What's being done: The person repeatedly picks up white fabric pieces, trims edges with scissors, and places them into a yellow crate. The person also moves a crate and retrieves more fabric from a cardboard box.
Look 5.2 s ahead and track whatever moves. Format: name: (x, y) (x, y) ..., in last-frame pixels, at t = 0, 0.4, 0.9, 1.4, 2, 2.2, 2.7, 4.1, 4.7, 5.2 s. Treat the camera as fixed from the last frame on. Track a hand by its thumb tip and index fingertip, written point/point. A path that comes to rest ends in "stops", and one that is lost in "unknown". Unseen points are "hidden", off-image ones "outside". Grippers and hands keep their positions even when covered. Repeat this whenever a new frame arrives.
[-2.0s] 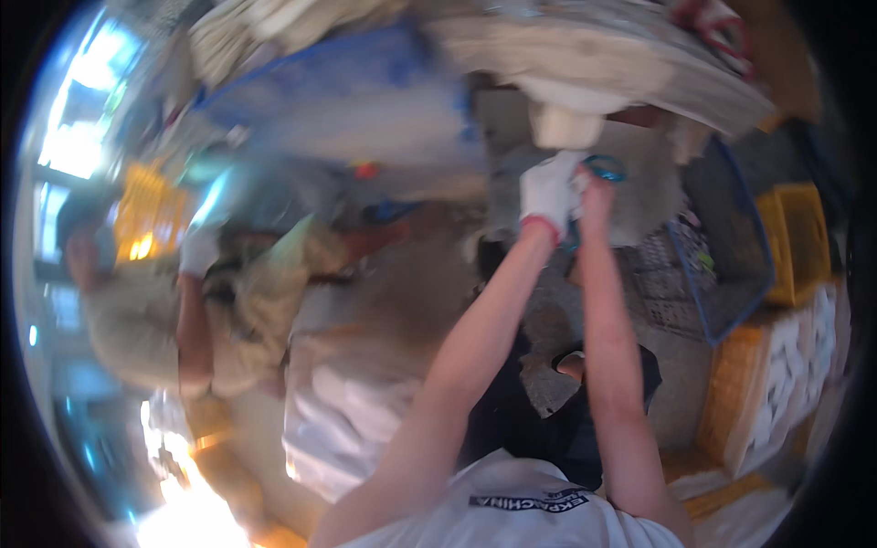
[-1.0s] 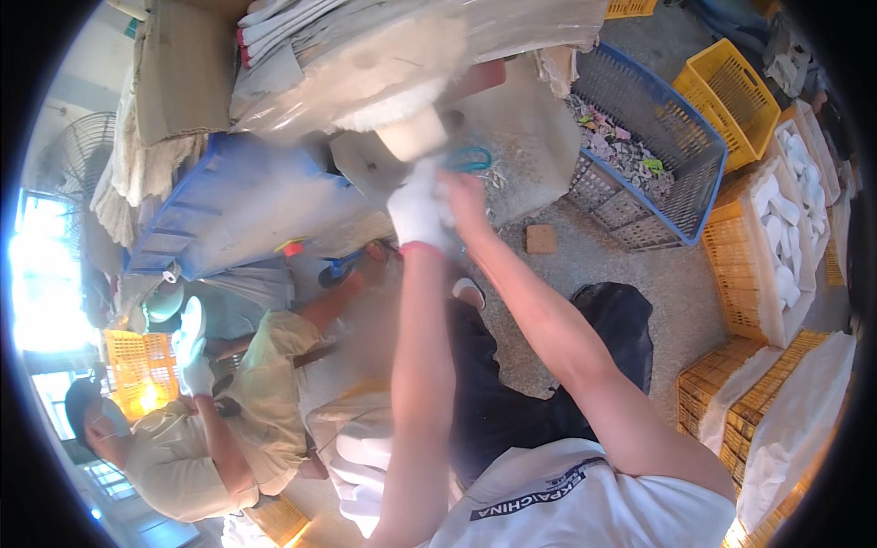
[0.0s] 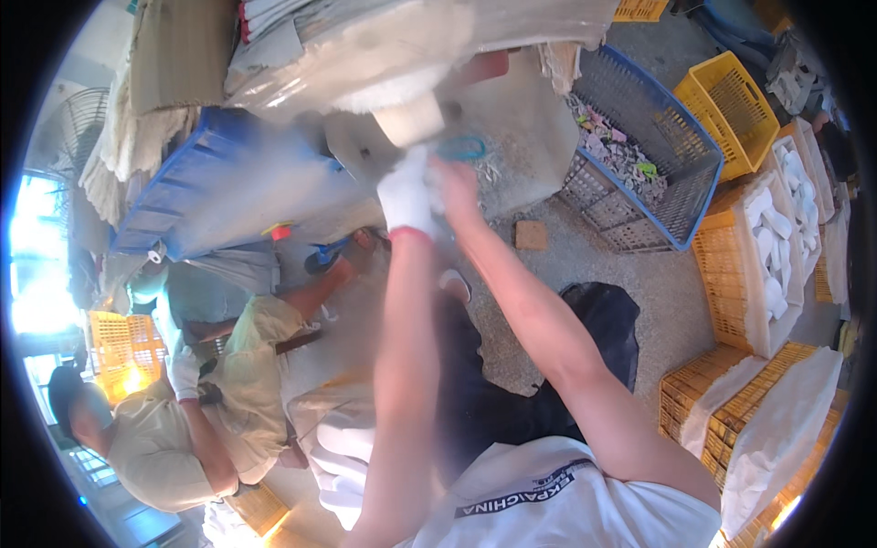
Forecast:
teal-handled scissors: (452, 155) (450, 156) (452, 158) (457, 145) (452, 152) (456, 149) (453, 152) (466, 141) stops
left hand: (416, 147)/(425, 159) (418, 149)/(429, 155) (416, 150)/(427, 154) (427, 145)/(439, 158) (422, 146)/(432, 154) (427, 148)/(434, 158) (419, 149)/(431, 159) (430, 142)/(446, 153) (437, 137)/(452, 135) (439, 140)/(453, 142)
right hand: (429, 153)/(424, 176) (433, 155)/(423, 171) (429, 156)/(424, 175) (438, 149)/(434, 169) (435, 149)/(436, 165) (438, 151)/(437, 169) (422, 159)/(420, 167) (446, 145)/(442, 164) stops

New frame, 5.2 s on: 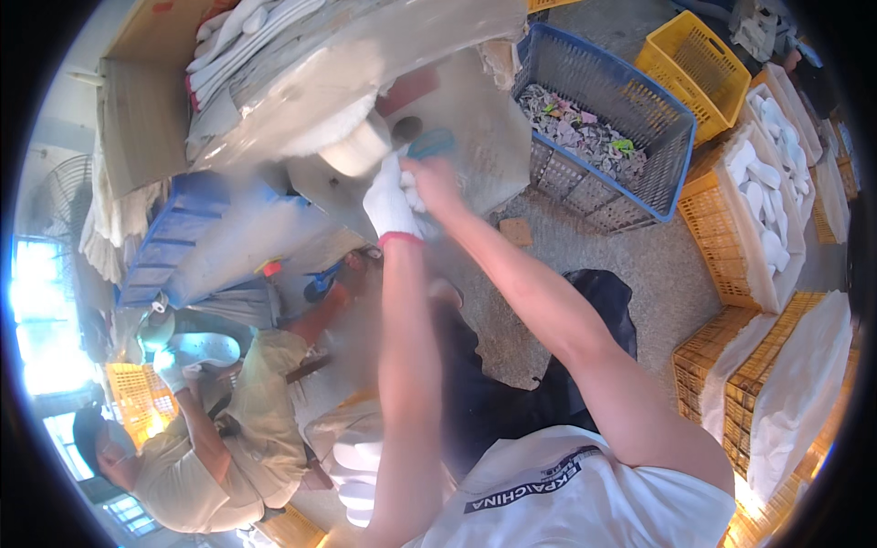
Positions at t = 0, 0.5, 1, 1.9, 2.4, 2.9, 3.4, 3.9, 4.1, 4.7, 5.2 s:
teal-handled scissors: (423, 153) (428, 155) (426, 148) (429, 147) (427, 151) (434, 155) (417, 162) (421, 163) (420, 163) (414, 163) (412, 169)
left hand: (394, 160)/(408, 160) (390, 159)/(407, 157) (393, 155)/(410, 154) (399, 152)/(413, 161) (395, 153)/(409, 161) (404, 156)/(411, 156) (388, 160)/(400, 167) (387, 161)/(397, 161) (388, 167)/(400, 172) (391, 173)/(398, 174) (380, 169)/(392, 175)
right hand: (403, 161)/(409, 183) (403, 162)/(407, 183) (408, 158)/(412, 177) (409, 155)/(414, 173) (405, 157)/(409, 170) (410, 156)/(410, 175) (401, 164)/(399, 178) (399, 165)/(399, 183) (398, 168)/(398, 184) (398, 168)/(397, 182) (391, 173)/(391, 189)

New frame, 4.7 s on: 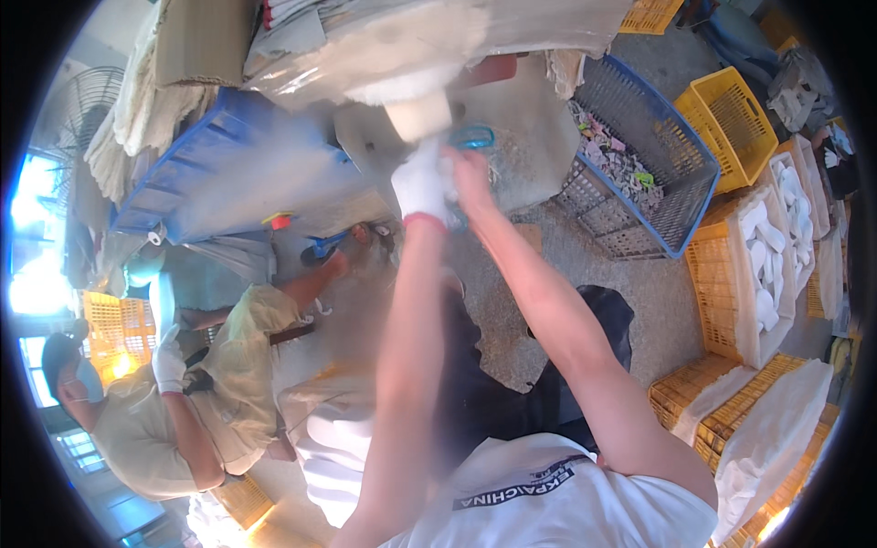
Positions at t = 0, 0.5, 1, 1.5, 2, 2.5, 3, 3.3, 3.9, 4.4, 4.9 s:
teal-handled scissors: (462, 145) (460, 151) (459, 149) (517, 223) (553, 258) (491, 151) (488, 141) (482, 138) (481, 141) (478, 139) (463, 141)
left hand: (437, 150)/(443, 153) (428, 143)/(438, 152) (427, 143)/(438, 160) (502, 209)/(517, 213) (536, 229)/(555, 240) (466, 136)/(480, 143) (459, 133)/(472, 140) (459, 135)/(469, 138) (455, 130)/(468, 135) (450, 132)/(465, 141) (438, 138)/(451, 140)
right hand: (446, 146)/(440, 160) (438, 149)/(433, 165) (441, 144)/(434, 162) (569, 228)/(551, 219) (579, 246)/(563, 241) (475, 143)/(458, 149) (466, 145)/(455, 136) (464, 145)/(454, 137) (464, 137)/(456, 147) (457, 139)/(452, 149) (448, 141)/(440, 154)

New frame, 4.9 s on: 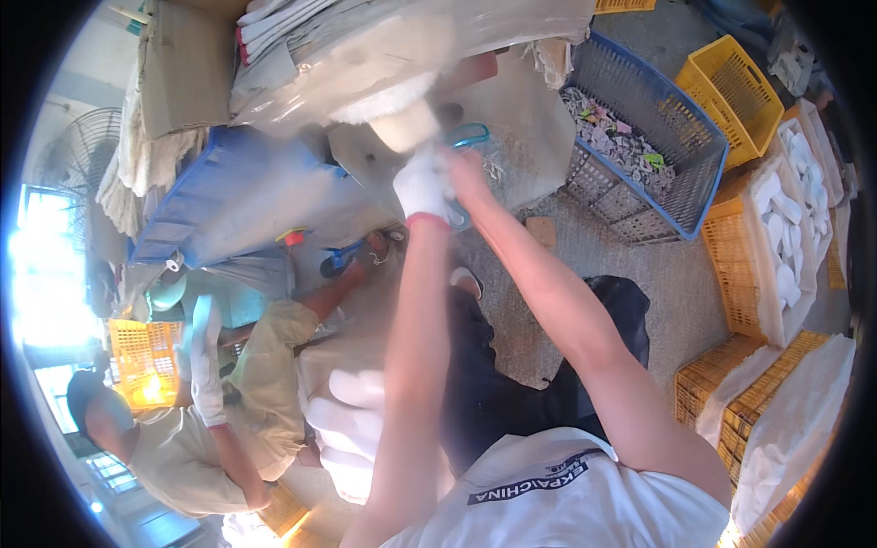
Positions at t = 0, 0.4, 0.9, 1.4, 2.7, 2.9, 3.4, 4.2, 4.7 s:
teal-handled scissors: (458, 144) (451, 145) (502, 221) (584, 200) hidden hidden hidden hidden hidden
left hand: (432, 143)/(445, 144) (431, 159)/(436, 159) (471, 205)/(490, 208) (568, 140)/(574, 142) (417, 279)/(440, 286) (437, 300)/(453, 305) (621, 259)/(611, 242) outside outside
right hand: (443, 145)/(438, 158) (436, 149)/(432, 165) (544, 202)/(526, 196) (590, 218)/(586, 181) outside outside (622, 521)/(620, 516) (534, 472)/(537, 465) (431, 547)/(434, 542)

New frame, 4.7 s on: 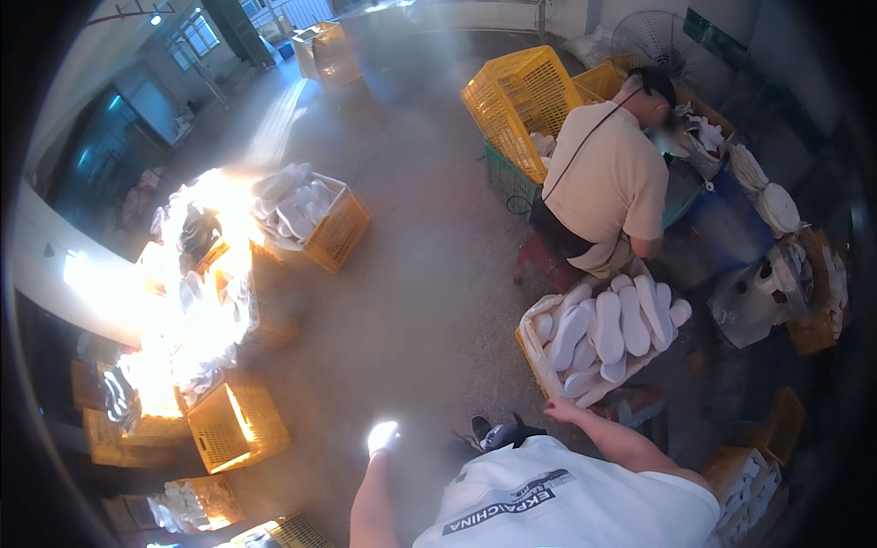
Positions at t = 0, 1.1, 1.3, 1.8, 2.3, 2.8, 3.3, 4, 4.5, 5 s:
green air blow gun: hidden outside outside outside outside outside (459, 13) (455, 48) (463, 20) outside
left hand: (396, 428)/(398, 433) (387, 124)/(390, 127) (397, 106)/(397, 112) (429, 26)/(429, 30) (417, 16)/(423, 23) (418, 26)/(424, 33) (413, 44)/(413, 48) (420, 24)/(415, 26) (424, 24)/(420, 26) (411, 35)/(408, 38)
right hand: (547, 413)/(548, 412) (465, 55)/(464, 57) (466, 36)/(466, 38) (502, 1)/(504, 3) (510, 0)/outside outside (466, 14)/(471, 16) (459, 55)/(461, 58) (462, 24)/(466, 28) (480, 2)/(486, 2)

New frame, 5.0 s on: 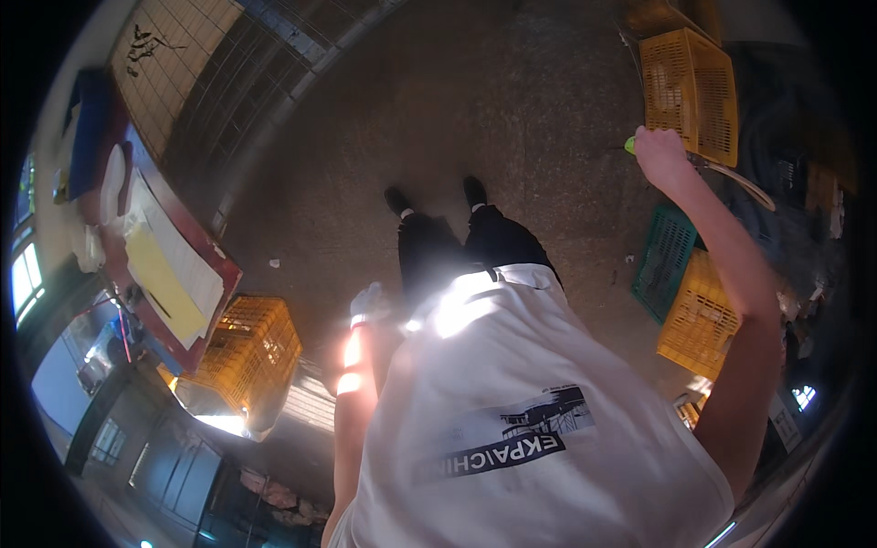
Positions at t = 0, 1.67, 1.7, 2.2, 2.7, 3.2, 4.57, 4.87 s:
green air blow gun: (632, 144) (618, 120) (624, 136) hidden hidden hidden hidden hidden
left hand: (375, 286)/(381, 295) (374, 209)/(370, 211) (369, 196)/(369, 200) (453, 84)/(445, 93) (582, 165)/(573, 162) (651, 342)/(649, 333) (709, 377)/(708, 373) (707, 369)/(706, 367)
right hand: (625, 174)/(639, 158) (611, 140)/(618, 138) (616, 159)/(626, 158) outside (637, 287)/(635, 281) (580, 428)/(580, 425) (656, 416)/(654, 417) (706, 402)/(702, 404)

